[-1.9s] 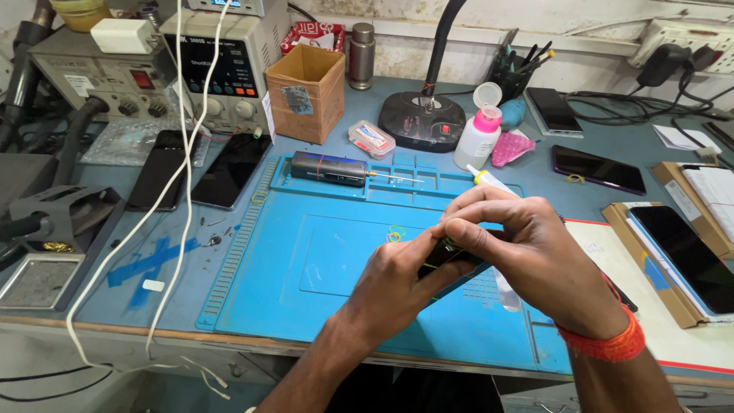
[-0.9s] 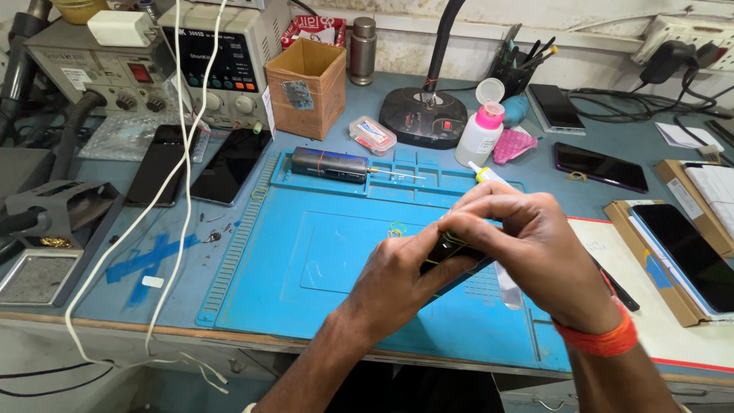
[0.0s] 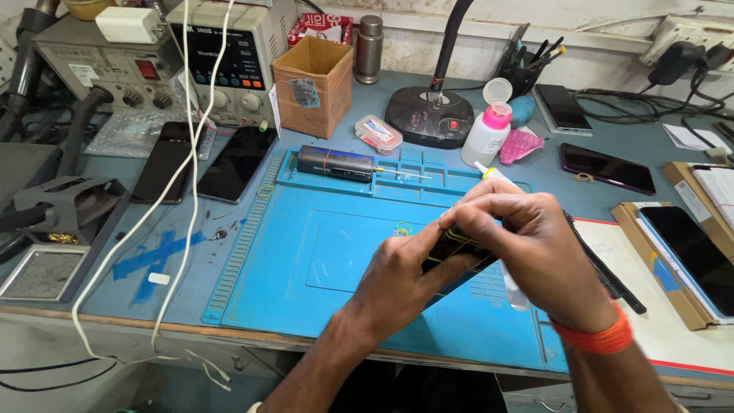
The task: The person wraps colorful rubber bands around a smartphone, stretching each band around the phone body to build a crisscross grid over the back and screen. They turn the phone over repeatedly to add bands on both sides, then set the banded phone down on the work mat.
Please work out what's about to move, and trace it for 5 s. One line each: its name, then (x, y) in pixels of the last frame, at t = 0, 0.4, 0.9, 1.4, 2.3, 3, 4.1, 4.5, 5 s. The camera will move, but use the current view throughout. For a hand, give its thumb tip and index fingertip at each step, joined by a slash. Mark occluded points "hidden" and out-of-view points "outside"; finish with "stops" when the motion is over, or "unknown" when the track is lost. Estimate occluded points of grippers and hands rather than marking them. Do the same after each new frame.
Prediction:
dark smartphone wrapped in rubber bands: (459, 258) (457, 257) (464, 257) (460, 259) (453, 260) (455, 254) (434, 253) (439, 248) (416, 272)
left hand: (472, 263)/(463, 219) (473, 260)/(460, 231) (480, 264)/(472, 223) (479, 267)/(472, 228) (473, 261)/(462, 236) (476, 257)/(465, 231) (447, 273)/(452, 207) (449, 289)/(454, 201) (419, 238)/(422, 205)
right hand: (458, 219)/(445, 228) (445, 222)/(449, 225) (474, 212)/(453, 226) (463, 225)/(452, 229) (461, 218)/(459, 226) (484, 229)/(479, 207) (547, 224)/(547, 237) (430, 236)/(448, 186) (454, 246)/(453, 206)

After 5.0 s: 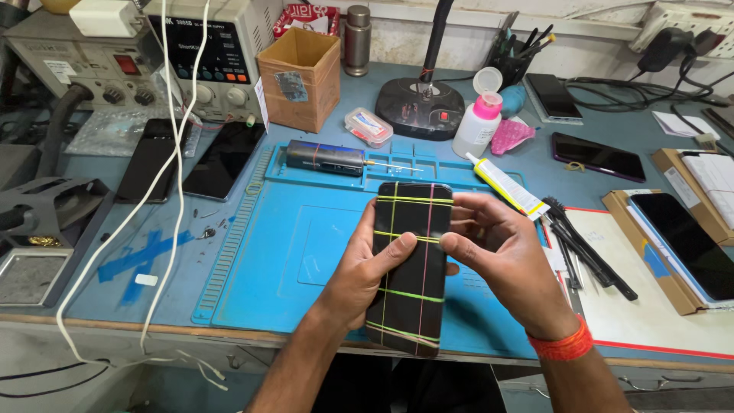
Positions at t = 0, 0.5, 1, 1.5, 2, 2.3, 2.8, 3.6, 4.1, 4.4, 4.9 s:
dark smartphone wrapped in rubber bands: (409, 266) (412, 271) (380, 241) (383, 263) (402, 279) (401, 282) (387, 266) (388, 263) (382, 255) (385, 254) (396, 240)
left hand: (411, 232)/(414, 198) (414, 237)/(416, 203) (351, 198)/(358, 188) (346, 198)/(388, 168) (373, 210)/(409, 172) (375, 215)/(400, 171) (339, 204)/(380, 165) (351, 206)/(384, 203) (339, 194)/(343, 153) (350, 195)/(341, 151) (372, 209)/(410, 201)
right hand: (447, 238)/(445, 199) (449, 212)/(447, 183) (408, 278)/(393, 248) (392, 269)/(430, 191) (399, 248)/(413, 183) (398, 249)/(409, 191) (420, 253)/(421, 213) (403, 328)/(402, 258) (422, 273)/(407, 246) (417, 276)/(406, 243) (427, 271)/(426, 229)

